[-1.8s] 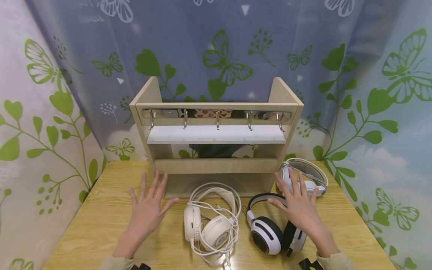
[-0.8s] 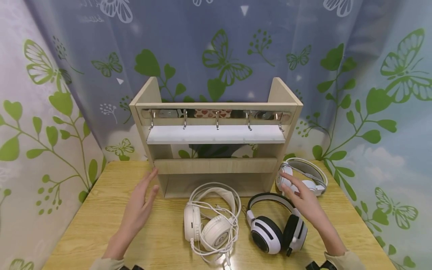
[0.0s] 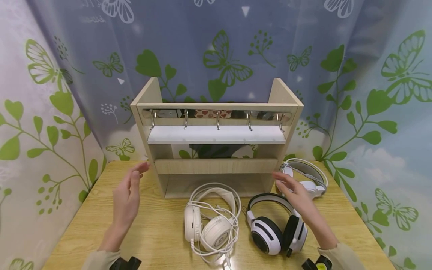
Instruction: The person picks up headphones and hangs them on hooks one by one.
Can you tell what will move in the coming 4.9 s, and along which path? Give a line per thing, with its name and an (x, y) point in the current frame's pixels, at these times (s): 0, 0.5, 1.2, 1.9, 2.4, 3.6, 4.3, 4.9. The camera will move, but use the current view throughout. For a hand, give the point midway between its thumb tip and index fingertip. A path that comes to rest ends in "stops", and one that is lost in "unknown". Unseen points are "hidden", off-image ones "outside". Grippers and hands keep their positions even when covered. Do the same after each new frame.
left hand: (146, 166) (141, 158) (137, 142) (142, 124) (146, 114) stops
right hand: (271, 175) (262, 175) (257, 173) (250, 174) (242, 179) (236, 190) (234, 191) (233, 189)

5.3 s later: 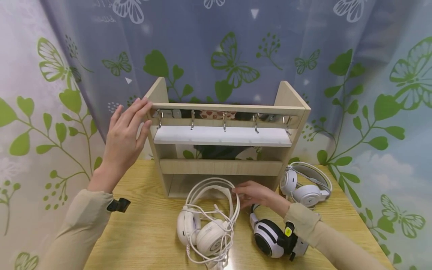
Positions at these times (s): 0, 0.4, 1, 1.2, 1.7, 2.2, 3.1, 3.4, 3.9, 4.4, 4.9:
cream headphones with wrapped cable: (207, 223) (206, 222) (205, 222) (205, 222) (204, 224) (204, 224) (205, 223) (207, 218) (210, 207) (213, 198) (214, 195)
right hand: (232, 188) (230, 186) (229, 187) (228, 186) (225, 186) (225, 185) (224, 184) (226, 179) (231, 170) (235, 161) (237, 158)

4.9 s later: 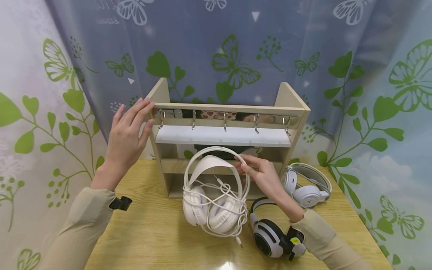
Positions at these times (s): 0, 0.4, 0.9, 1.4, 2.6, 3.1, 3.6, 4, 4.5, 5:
cream headphones with wrapped cable: (215, 194) (215, 191) (213, 190) (210, 188) (193, 183) (188, 181) (182, 179) (178, 179) (171, 175) (167, 173)
right hand: (237, 158) (237, 157) (236, 155) (231, 153) (216, 148) (210, 146) (205, 145) (200, 143) (196, 139) (192, 138)

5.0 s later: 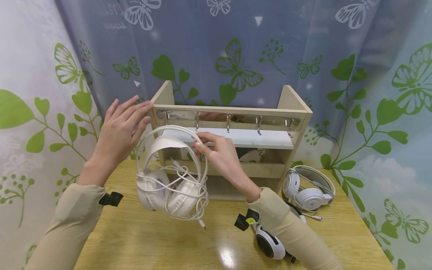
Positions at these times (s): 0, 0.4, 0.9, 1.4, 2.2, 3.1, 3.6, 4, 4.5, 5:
cream headphones with wrapped cable: (171, 173) (170, 173) (170, 171) (173, 168) (174, 164) stops
left hand: (154, 114) (154, 114) (154, 114) (154, 114) (155, 114) (170, 114) unknown
right hand: (196, 139) (194, 139) (193, 139) (193, 138) (196, 138) (199, 143) (207, 143) (217, 144) (229, 146) (239, 152)

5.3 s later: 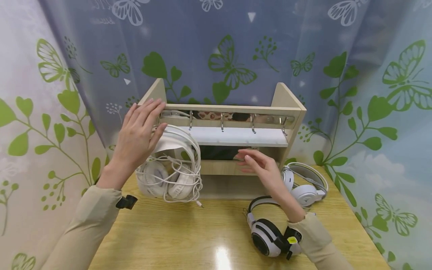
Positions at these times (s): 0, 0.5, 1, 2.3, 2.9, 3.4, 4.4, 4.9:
right hand: (241, 154) (256, 159) (272, 164) (294, 192) (296, 204) (292, 204) (286, 199) (282, 198)

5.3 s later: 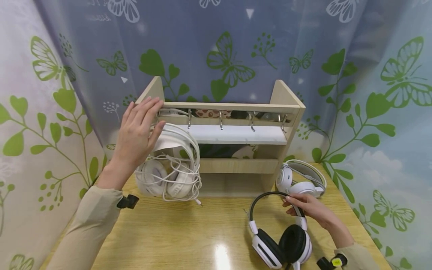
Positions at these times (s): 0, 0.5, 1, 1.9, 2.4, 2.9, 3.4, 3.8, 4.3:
black and white headphones: (279, 232) (280, 233) (277, 228) (273, 222) (268, 218) (266, 213) (264, 209) (261, 205) (257, 201)
right hand: (281, 196) (283, 195) (283, 193) (284, 190) (283, 187) (282, 183) (280, 179) (278, 175) (275, 172)

